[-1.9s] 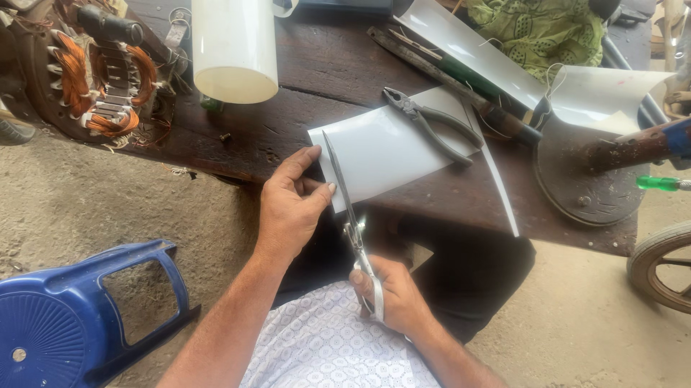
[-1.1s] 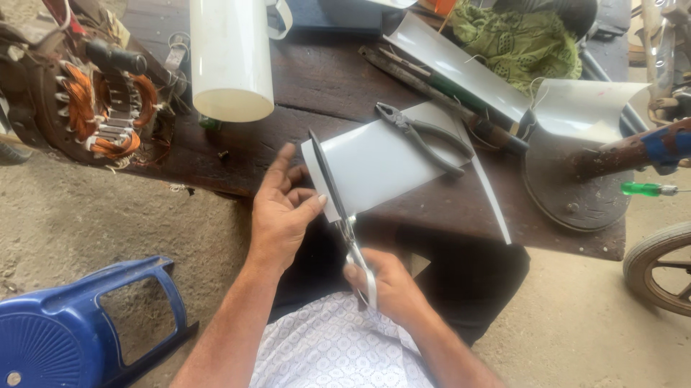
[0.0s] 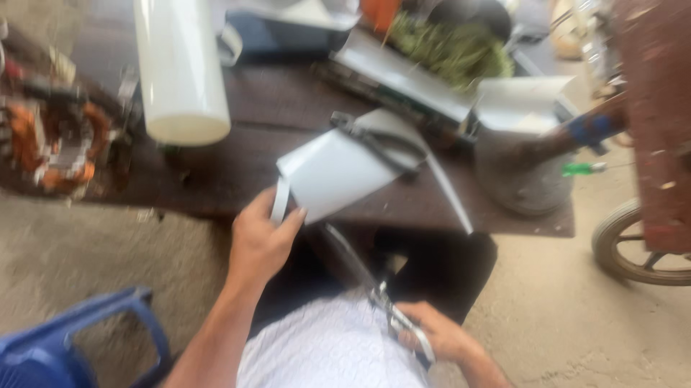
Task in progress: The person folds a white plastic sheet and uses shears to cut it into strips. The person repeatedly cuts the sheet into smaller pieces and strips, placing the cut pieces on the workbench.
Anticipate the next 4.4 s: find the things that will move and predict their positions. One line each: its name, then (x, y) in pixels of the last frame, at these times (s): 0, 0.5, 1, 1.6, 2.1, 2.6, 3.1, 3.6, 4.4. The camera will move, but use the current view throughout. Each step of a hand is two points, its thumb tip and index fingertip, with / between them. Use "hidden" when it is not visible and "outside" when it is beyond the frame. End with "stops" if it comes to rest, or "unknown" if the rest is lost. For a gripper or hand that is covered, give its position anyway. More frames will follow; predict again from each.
metal shears: (380, 299) (362, 281) (347, 266) (336, 262) (337, 261) (335, 260) (334, 258) (325, 238) (318, 223)
curled white plastic strip: (281, 200) (284, 183) (275, 193) (284, 183) (293, 193) (299, 200) stops
left hand: (301, 209)/(291, 190) (302, 190)/(279, 159) (295, 188)/(293, 167) (289, 189)/(275, 167) (302, 196)/(291, 166) (304, 202)/(291, 167) (304, 203)/(289, 164) stops
right hand: (398, 337)/(397, 336) (383, 327)/(381, 327) (360, 310)/(359, 319) (347, 302)/(344, 314) (344, 301)/(343, 314) (339, 303)/(341, 310) (339, 299)/(343, 315) (330, 274)/(334, 297) (323, 256)/(326, 281)

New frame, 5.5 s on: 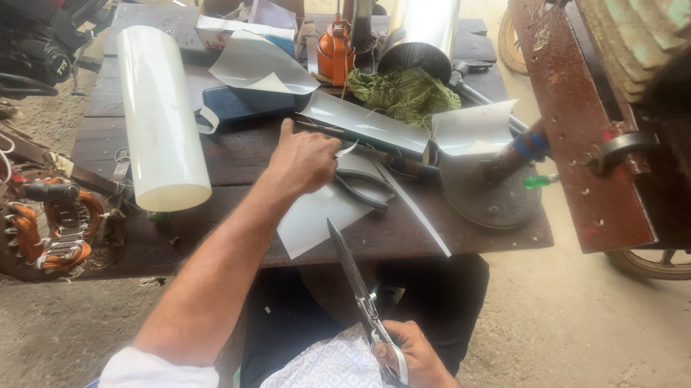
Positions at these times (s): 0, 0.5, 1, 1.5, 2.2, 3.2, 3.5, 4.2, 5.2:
metal shears: (367, 306) (372, 323) (370, 326) (363, 323) (328, 283) (321, 267) (314, 257) (366, 319) (347, 295)
white plastic sheet: (324, 211) (324, 211) (332, 200) stops
curled white plastic strip: (348, 149) (287, 156) stops
curled white plastic strip: hidden (299, 170) (244, 139) stops
left hand: (330, 154)/(330, 154) (291, 171)/(297, 134) (294, 229)/(283, 207) (291, 231)/(279, 207) (293, 235)/(277, 207) (292, 237)/(276, 208) (291, 237)/(274, 208) (268, 209)/(238, 180) (299, 235)/(285, 208)
right hand: (377, 344)/(380, 357) (386, 365)/(391, 368) (394, 361)/(396, 370) (380, 362)/(387, 368) (333, 319)/(341, 333) (326, 302)/(340, 323) (318, 285)/(331, 310) (390, 355)/(395, 367) (357, 334)/(368, 348)

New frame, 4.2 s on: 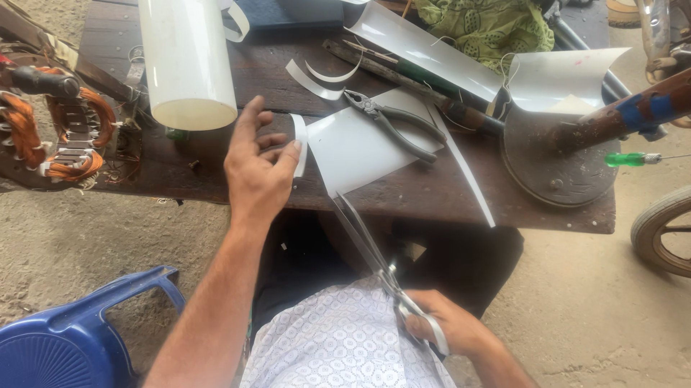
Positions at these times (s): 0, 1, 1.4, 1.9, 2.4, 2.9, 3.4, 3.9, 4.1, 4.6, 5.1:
metal shears: (387, 278) (370, 250) (359, 235) (358, 237) (352, 221) (347, 211) (341, 206) (371, 247) (388, 268) (388, 289) (390, 286)
curled white plastic strip: (300, 143) (241, 120) stops
curled white plastic strip: hidden hidden hidden hidden hidden hidden hidden (298, 99) (289, 97) (255, 119) (255, 119)
left hand: (294, 144)/(263, 103) (327, 179)/(314, 145) (326, 179)/(313, 145) (326, 181)/(309, 143) (327, 183)/(308, 144) (325, 185)/(301, 141) (323, 187)/(300, 141) (296, 120)/(284, 75) (297, 124)/(275, 91) (336, 176)/(317, 146) (339, 170)/(323, 138)
right hand: (409, 321)/(408, 328) (377, 294)/(383, 305) (358, 283)/(369, 291) (364, 276)/(369, 296) (356, 257)/(363, 280) (350, 245)/(359, 272) (344, 234)/(351, 263) (382, 293)/(384, 300) (406, 309)/(407, 290) (406, 330)/(407, 335) (410, 324)/(409, 331)

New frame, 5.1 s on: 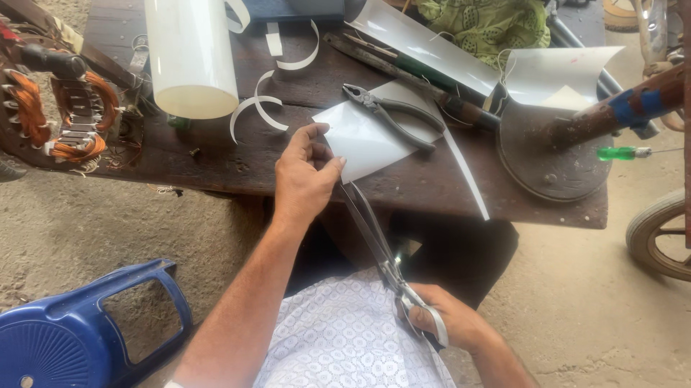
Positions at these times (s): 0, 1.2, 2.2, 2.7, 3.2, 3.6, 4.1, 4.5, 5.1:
metal shears: (391, 275) (360, 220) (349, 195) (386, 255) (403, 276) (383, 247) (369, 232) (368, 231) (356, 205)
left hand: (343, 159)/(328, 127) (333, 167)/(321, 133) (329, 170)/(314, 136) (303, 108)/(293, 76) (352, 160)/(318, 123) (345, 162)/(330, 133) (338, 168)/(320, 134) stops
right hand: (410, 312)/(409, 320) (363, 256)/(368, 281) (353, 224)/(357, 250) (396, 298)/(399, 307) (433, 312)/(425, 330) (392, 291)/(396, 305) (369, 274)/(376, 287) (372, 268)/(375, 289) (361, 240)/(365, 265)

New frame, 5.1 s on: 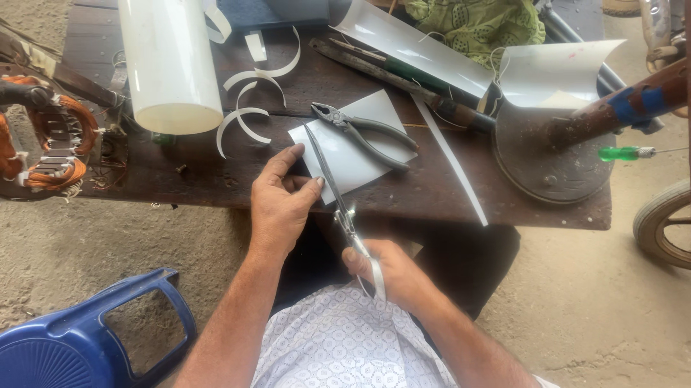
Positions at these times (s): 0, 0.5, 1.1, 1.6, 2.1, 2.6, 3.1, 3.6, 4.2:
metal shears: (344, 219) (339, 211) (345, 221) (411, 262) (446, 227) (420, 265) (419, 271) (432, 282) (433, 292)
white plastic sheet: (354, 144) (350, 146) (354, 167) (354, 167) (354, 167) (354, 167) (373, 182) (373, 185) (422, 161)
dark-handled pliers: (360, 131) (360, 131) (360, 131) (360, 131) (360, 131) (360, 131) (363, 183) (359, 180) (420, 160)
curled white plastic strip: hidden hidden (306, 167) (282, 133) stops
left hand: (320, 181)/(301, 148) (319, 183)/(300, 148) (312, 181)/(296, 147) (310, 174)/(296, 146) (336, 195)/(328, 158) (369, 125)/(400, 118) (374, 142)/(404, 116) (368, 150)/(398, 107) (378, 126)/(367, 116)
right hand: (349, 256)/(356, 278) (342, 245)/(352, 268) (351, 247)/(355, 269) (412, 301)/(415, 310) (433, 267)/(438, 274) (404, 298)/(407, 307) (404, 306)/(405, 315) (420, 315)/(412, 321) (430, 331)/(414, 328)

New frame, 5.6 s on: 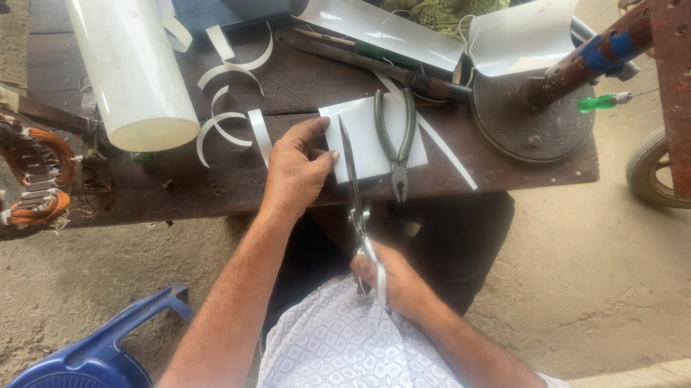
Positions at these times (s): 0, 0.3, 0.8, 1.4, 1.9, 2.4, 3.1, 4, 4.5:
metal shears: (358, 219) (359, 220) (357, 211) (375, 185) (636, 66) stops
white plastic sheet: (374, 137) (374, 136) (374, 136) (400, 158) stops
curled white plastic strip: hidden hidden hidden (328, 147) (484, 140) hidden hidden hidden hidden
left hand: (334, 156)/(325, 122) (334, 156)/(323, 121) (333, 158)/(323, 124) (331, 156)/(309, 109) (471, 147)/(476, 95) outside outside outside outside
right hand: (361, 259)/(360, 275) (364, 254)/(357, 276) (359, 242)/(355, 270) (369, 233)/(379, 245) (500, 192)/(504, 165) outside outside outside outside

